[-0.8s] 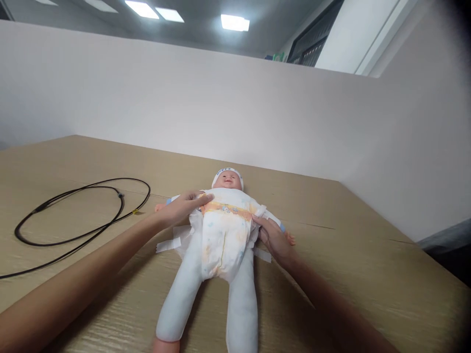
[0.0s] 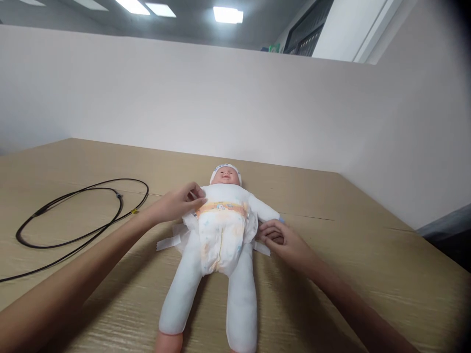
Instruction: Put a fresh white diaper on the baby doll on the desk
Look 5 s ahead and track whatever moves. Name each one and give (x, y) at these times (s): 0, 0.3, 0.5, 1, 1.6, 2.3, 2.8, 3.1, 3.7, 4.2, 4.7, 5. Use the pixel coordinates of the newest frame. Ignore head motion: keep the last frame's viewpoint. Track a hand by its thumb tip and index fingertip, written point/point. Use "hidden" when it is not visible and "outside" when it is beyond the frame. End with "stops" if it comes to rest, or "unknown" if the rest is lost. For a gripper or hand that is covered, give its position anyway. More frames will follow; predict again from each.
white diaper with orange print: (222, 233) (221, 243) (219, 246) (220, 254) (220, 252) (220, 255) (220, 253) (219, 252) (220, 252) (224, 240) (225, 235) (219, 247)
left hand: (208, 198)/(201, 200) (248, 213)/(245, 211) (257, 224)/(253, 220) (256, 239)/(253, 219) (252, 221)/(257, 208) (245, 223)/(254, 208) (247, 227)/(257, 208) (246, 227)/(253, 212) (246, 226)/(252, 215) (215, 223)/(222, 216) (177, 238)/(164, 236) (176, 236)/(163, 240)
right hand: (260, 236)/(261, 231) (264, 248)/(269, 247) (262, 250)/(271, 253) (273, 229)/(282, 243) (259, 212)/(261, 221) (250, 212)/(252, 224) (244, 213)/(245, 218) (245, 217)/(248, 219) (246, 217)/(249, 217) (250, 214)/(250, 219) (253, 208)/(253, 217) (199, 226)/(190, 227)

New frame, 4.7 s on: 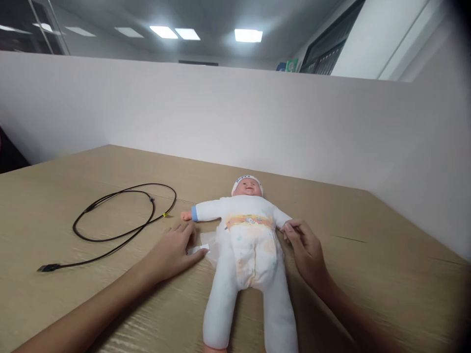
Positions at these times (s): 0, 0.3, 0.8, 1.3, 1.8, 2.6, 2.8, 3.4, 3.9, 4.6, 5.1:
white diaper with orange print: (252, 248) (251, 259) (251, 260) (251, 249) (250, 251) stops
left hand: (205, 246)/(193, 242) (204, 243)/(192, 246) (213, 220)/(206, 220) (233, 216)/(223, 216) (235, 216)/(226, 218) (226, 217)/(229, 218) (228, 224)/(231, 219) (240, 216)/(236, 217) (230, 213)/(227, 212) (231, 215)/(225, 226) (229, 214)/(224, 220)
right hand: (284, 223)/(282, 232) (232, 236)/(223, 236) (222, 240)/(231, 248) (246, 207)/(237, 210) (242, 209)/(233, 213) (241, 209)/(232, 213) (242, 209)/(232, 213) (241, 209)/(234, 213) (242, 218)/(233, 212) stops

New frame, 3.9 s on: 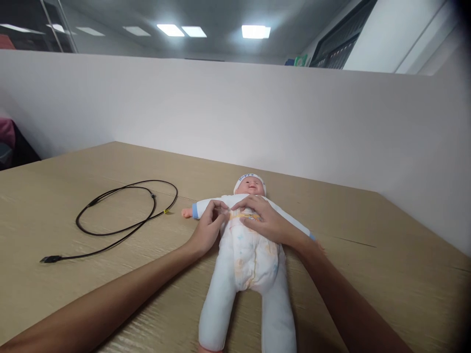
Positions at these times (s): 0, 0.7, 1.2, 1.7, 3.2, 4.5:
left hand: (231, 211)/(227, 210) (232, 213)/(225, 225) (230, 213)/(225, 219) (222, 302)/(231, 308) (249, 290)/(238, 265) (241, 257)/(245, 258)
right hand: (243, 217)/(234, 210) (243, 218)/(233, 210) (246, 218)/(236, 210) (261, 346)/outside (272, 290)/(280, 280) unknown

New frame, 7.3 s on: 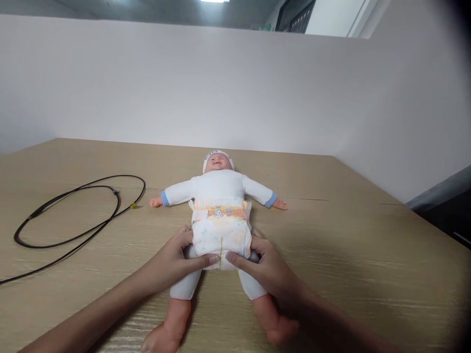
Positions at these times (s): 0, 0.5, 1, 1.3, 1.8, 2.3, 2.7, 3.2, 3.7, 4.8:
left hand: (217, 254)/(215, 247) (217, 244)/(216, 250) (218, 263)/(212, 246) (209, 270)/(212, 254) (202, 271)/(208, 258) (203, 270)/(209, 253) (203, 271)/(210, 254) (209, 260)/(218, 240) (213, 254)/(220, 242) (201, 270)/(207, 253)
right hand: (225, 251)/(222, 242) (229, 246)/(225, 244) (225, 260)/(225, 248) (224, 278)/(225, 259) (227, 277)/(223, 259) (230, 273)/(226, 255) (233, 278)/(224, 249) (238, 270)/(228, 252) (235, 271)/(227, 250) (232, 273)/(224, 253)

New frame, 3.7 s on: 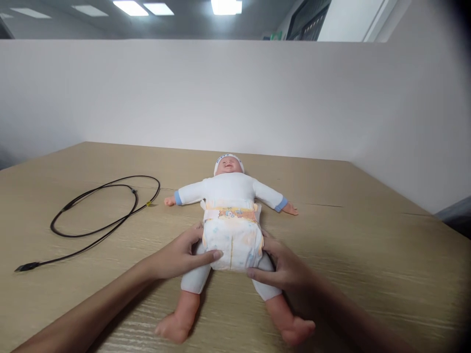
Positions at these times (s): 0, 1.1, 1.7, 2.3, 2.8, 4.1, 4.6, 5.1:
left hand: (223, 253)/(230, 242) (212, 269)/(217, 253) (219, 257)/(227, 243) (218, 248)/(228, 233) (206, 228)/(208, 236) (214, 190)/(211, 184) (217, 194)/(216, 194) (219, 192)/(215, 192)
right hand: (245, 271)/(237, 251) (241, 274)/(234, 253) (243, 274)/(235, 248) (246, 272)/(238, 236) (270, 242)/(261, 241) (250, 194)/(252, 192) (247, 195)/(249, 191) (245, 195)/(248, 192)

